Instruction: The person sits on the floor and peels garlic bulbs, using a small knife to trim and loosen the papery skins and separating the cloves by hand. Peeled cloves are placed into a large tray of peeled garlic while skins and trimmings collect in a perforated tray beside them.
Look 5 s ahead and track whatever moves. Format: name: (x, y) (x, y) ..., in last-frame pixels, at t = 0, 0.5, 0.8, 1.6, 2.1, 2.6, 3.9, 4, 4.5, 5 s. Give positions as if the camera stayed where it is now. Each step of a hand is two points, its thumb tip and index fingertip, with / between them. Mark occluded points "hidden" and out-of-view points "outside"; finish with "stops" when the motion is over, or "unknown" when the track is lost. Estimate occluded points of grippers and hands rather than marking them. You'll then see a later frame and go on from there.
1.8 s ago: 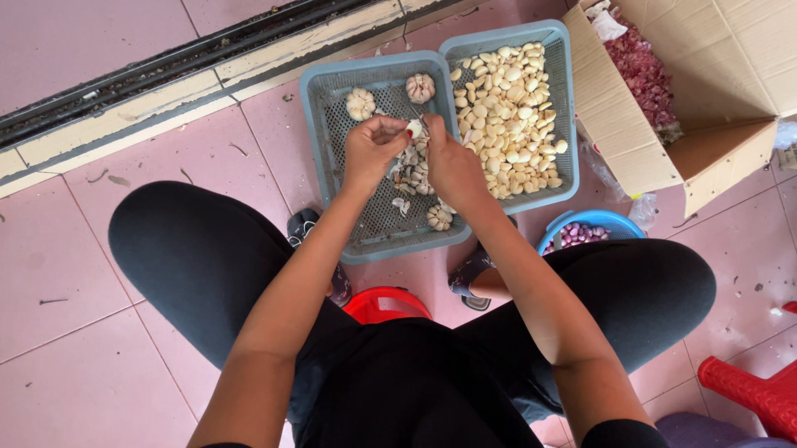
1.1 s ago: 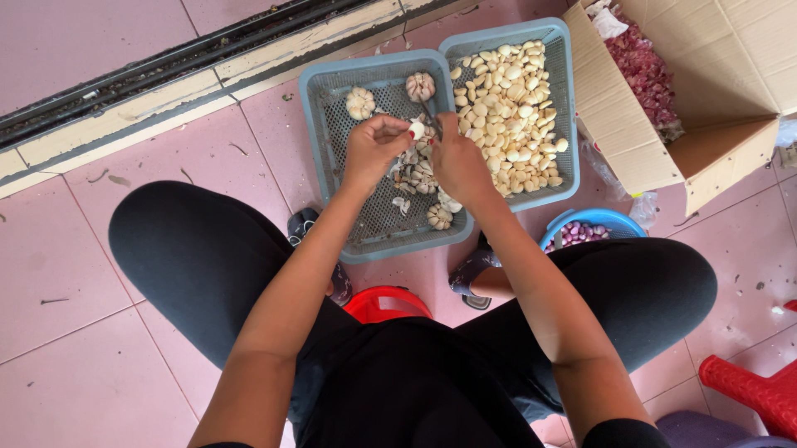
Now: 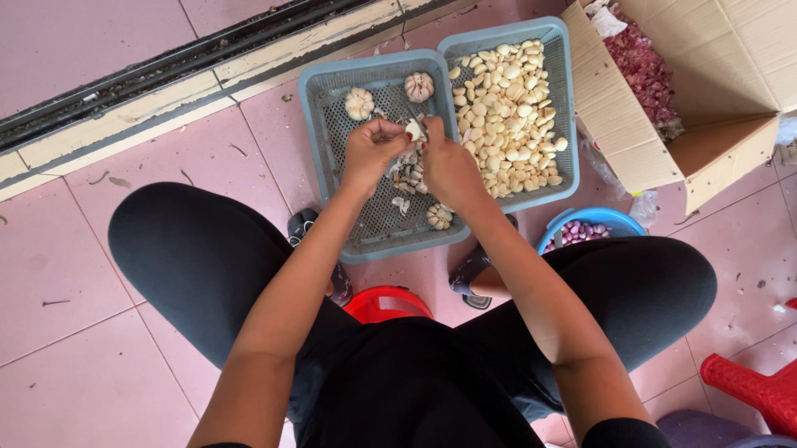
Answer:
small knife: (422, 127) (428, 124) (424, 130) (432, 122) (517, 94) (502, 130) (434, 120) (432, 125) (444, 127) (428, 124)
left hand: (408, 136)/(406, 133) (409, 139)/(408, 135) (408, 137)/(406, 134) (408, 137)/(409, 131) (393, 146)/(395, 130) (397, 139)/(409, 125) (403, 123)/(409, 115) (401, 125)/(408, 118) (407, 135)/(416, 112) (417, 131)/(413, 124)
right hand: (426, 152)/(430, 126) (430, 148)/(433, 128) (427, 153)/(434, 128) (435, 141)/(440, 117) (494, 104)/(500, 95) (491, 135)/(499, 110) (421, 136)/(431, 126) (420, 139)/(429, 127) (426, 135)/(436, 124) (424, 143)/(431, 118)

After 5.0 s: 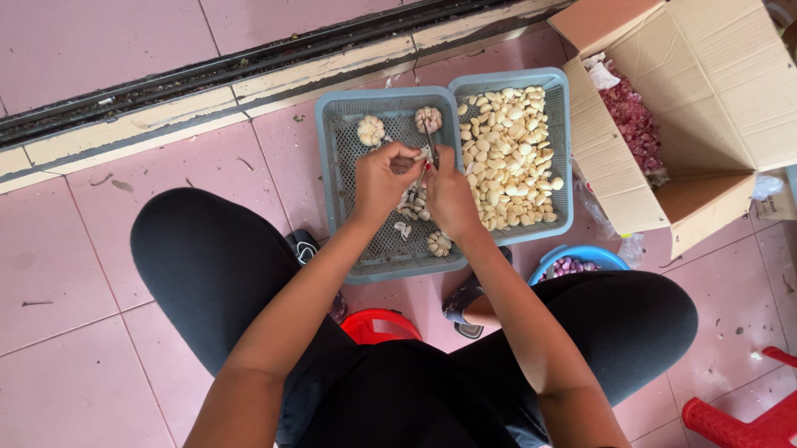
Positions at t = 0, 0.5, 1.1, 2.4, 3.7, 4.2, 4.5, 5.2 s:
small knife: (433, 154) (434, 151) (433, 156) (441, 151) (422, 163) (425, 163) (425, 163) (471, 145)
left hand: (423, 160)/(420, 153) (421, 174)/(418, 168) (412, 155)/(419, 155) (418, 171)/(420, 162) (402, 159)/(411, 154) (402, 159)/(411, 156) (407, 158)/(414, 154) (417, 175)/(422, 159)
right hand: (428, 172)/(436, 149) (428, 170)/(438, 161) (428, 167)/(438, 159) (435, 165)/(447, 152) (421, 181)/(427, 162) (421, 179)/(428, 160) (424, 174)/(430, 159) (469, 162)/(474, 147)

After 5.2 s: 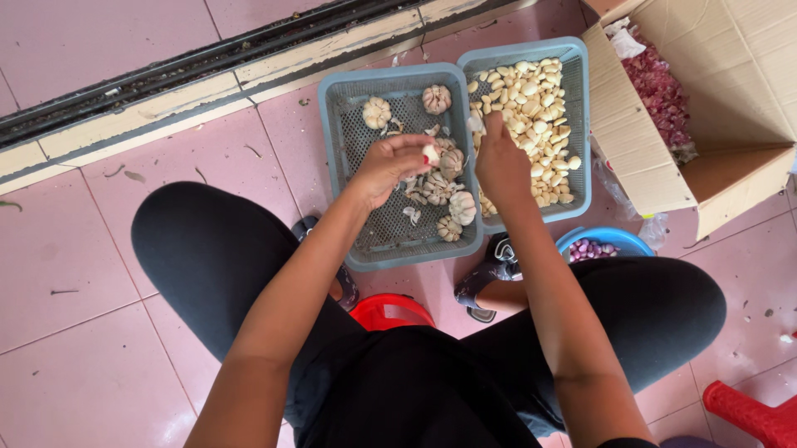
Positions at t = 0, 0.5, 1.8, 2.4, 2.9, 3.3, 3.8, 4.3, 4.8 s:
small knife: (482, 124) (437, 144) (440, 151) (441, 149) (438, 147) (435, 145) (435, 134) (437, 135) (434, 142)
left hand: (426, 158)/(431, 140) (415, 146)/(416, 135) (417, 157)/(420, 146) (415, 149)/(422, 139) (420, 148)/(420, 140) (419, 153)/(418, 145) (421, 148)/(422, 140) (417, 150)/(416, 139) (415, 150)/(420, 137)
right hand: (481, 142)/(486, 126) (434, 161)/(438, 134) (432, 164)/(441, 144) (437, 161)/(446, 136) (434, 164)/(441, 129) (432, 164)/(438, 135) (431, 157)/(440, 132) (436, 156)/(446, 134) (428, 160)/(441, 146)

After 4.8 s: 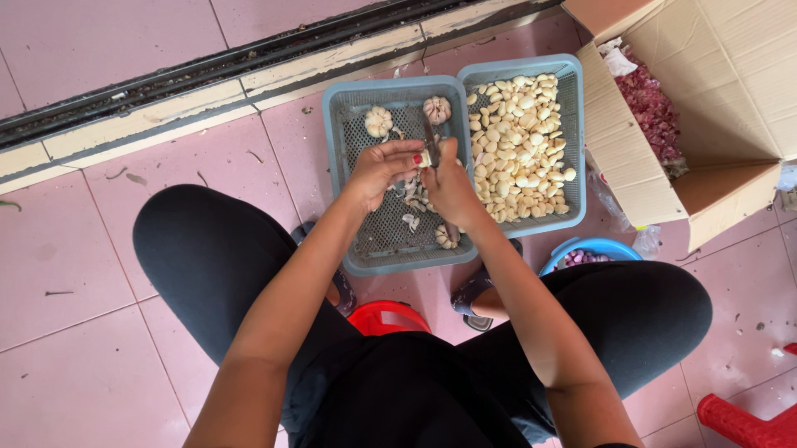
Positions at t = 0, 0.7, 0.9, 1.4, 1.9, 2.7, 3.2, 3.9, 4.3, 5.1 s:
small knife: (433, 152) (454, 147) (444, 154) (453, 155) (499, 153) (502, 137) (498, 90) (517, 131) (505, 138) (448, 152)
garlic clove: (423, 158) (424, 155) (420, 153) (429, 164) (510, 144) hidden hidden hidden hidden hidden
garlic bulb: hidden hidden hidden hidden (446, 165) (446, 165) (446, 165) (446, 165) (450, 164) (423, 161)
left hand: (415, 159)/(419, 147) (421, 165)/(425, 144) (420, 165)/(415, 139) (433, 171)/(427, 141) (402, 166)/(403, 147) (408, 180)/(409, 170) (415, 156)/(421, 145) (440, 181)/(455, 141) (447, 172)/(468, 153) (411, 158)/(416, 163)
right hand: (427, 169)/(440, 156) (447, 160)/(455, 148) (440, 166)/(456, 147) (437, 166)/(439, 164) (495, 146)/(497, 144) (489, 139)/(508, 126) (480, 86)/(498, 67) (511, 122)/(527, 108) (499, 141)/(516, 121) (424, 163)/(432, 157)

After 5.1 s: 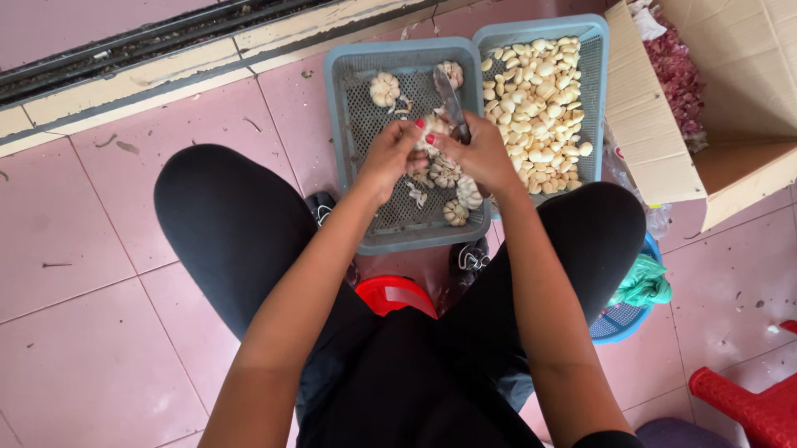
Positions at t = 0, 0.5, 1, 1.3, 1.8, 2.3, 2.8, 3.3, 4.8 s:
small knife: (458, 122) (451, 134) (463, 154) (463, 150) (451, 118) (439, 128) (436, 133) (440, 133) (429, 134)
garlic bulb: (432, 132) (430, 135) (446, 127) (440, 105) stops
slender garlic clove: hidden hidden (416, 123) (436, 140) (421, 121) (424, 127) (423, 136) (426, 136) (420, 129)
left hand: (418, 128)/(422, 133) (414, 131)/(414, 123) (414, 133)/(410, 119) (441, 149)/(438, 127) (415, 124)/(417, 112) (421, 131)/(423, 122) (420, 138)/(420, 131) (424, 141)/(424, 135) (416, 129)/(419, 114)
right hand: (432, 134)/(440, 126) (434, 137)/(433, 143) (455, 130)/(453, 128) (452, 126)/(450, 139) (450, 127)/(445, 125) (435, 138)/(439, 120) (431, 144)/(436, 129) (434, 142)/(443, 125) (429, 146)/(440, 119)

